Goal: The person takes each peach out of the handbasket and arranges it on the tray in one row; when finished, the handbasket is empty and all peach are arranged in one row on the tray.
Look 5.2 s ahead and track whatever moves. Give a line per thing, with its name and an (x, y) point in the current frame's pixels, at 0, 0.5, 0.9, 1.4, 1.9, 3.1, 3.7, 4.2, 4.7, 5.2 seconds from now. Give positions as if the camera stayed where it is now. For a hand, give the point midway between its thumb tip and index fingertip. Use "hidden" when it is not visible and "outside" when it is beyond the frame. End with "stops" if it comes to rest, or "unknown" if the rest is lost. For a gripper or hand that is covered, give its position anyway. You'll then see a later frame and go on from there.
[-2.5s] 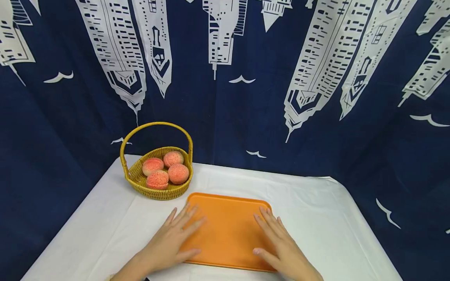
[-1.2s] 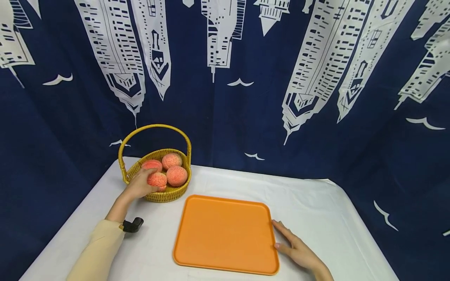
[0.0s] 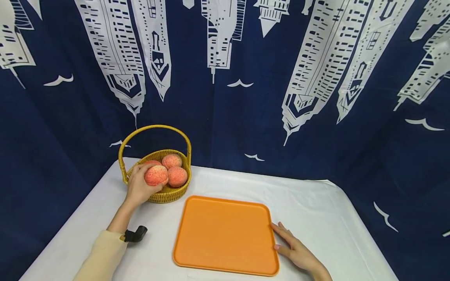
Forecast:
pink-orange peach: (156, 176) (176, 180) (206, 195) (240, 213) (264, 229) (266, 233) stops
left hand: (164, 175) (185, 180) (214, 194) (251, 214) (273, 230) (275, 231) (242, 212) (181, 184) (172, 169) (179, 170)

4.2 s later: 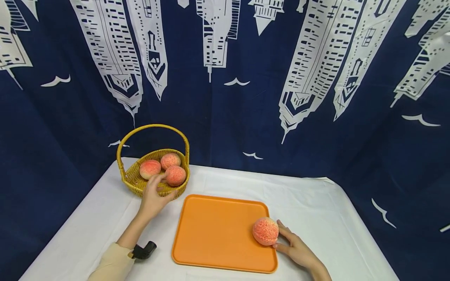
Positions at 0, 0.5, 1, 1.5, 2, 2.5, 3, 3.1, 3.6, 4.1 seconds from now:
pink-orange peach: (175, 176) (175, 176) (175, 176) (175, 176) (174, 175) (176, 172) (194, 190) (201, 195) (232, 219) (238, 227)
left hand: (179, 183) (170, 168) (177, 169) (179, 172) (178, 172) (182, 169) (201, 189) (208, 195) (239, 219) (247, 226)

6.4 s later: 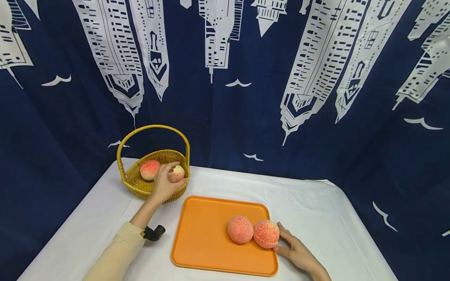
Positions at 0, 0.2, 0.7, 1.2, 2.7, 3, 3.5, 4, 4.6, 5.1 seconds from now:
pink and cream peach: (175, 174) (174, 174) (174, 171) (174, 171) (175, 173) (175, 172) (174, 170) (188, 188) (206, 215) (214, 226)
left hand: (189, 172) (180, 169) (182, 171) (179, 172) (180, 173) (181, 172) (179, 170) (193, 187) (212, 215) (220, 225)

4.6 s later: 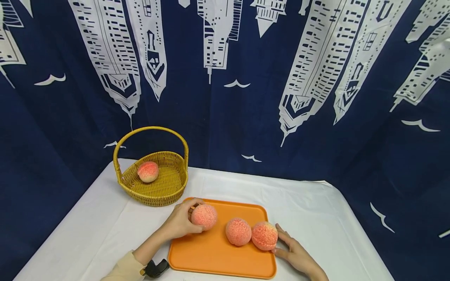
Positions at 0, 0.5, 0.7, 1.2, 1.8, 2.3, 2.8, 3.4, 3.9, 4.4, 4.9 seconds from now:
pink and cream peach: (204, 217) (212, 228) stops
red-blushed peach: (148, 173) (148, 173) (148, 173) (148, 173) (148, 173) (151, 169) (152, 171) (154, 170) (160, 172) (174, 195) (186, 219)
left hand: (210, 217) (218, 227) (219, 228) (216, 223) (164, 167) (157, 168) (156, 169) (158, 170) (165, 172) (180, 195) (190, 219)

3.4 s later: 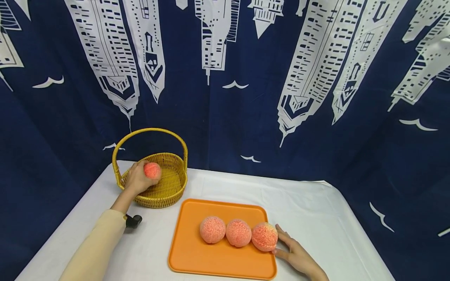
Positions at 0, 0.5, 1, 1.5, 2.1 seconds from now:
red-blushed peach: (153, 172) (159, 174) (173, 196) (185, 220) (188, 227)
left hand: (157, 171) (164, 173) (179, 197) (190, 220) (194, 228)

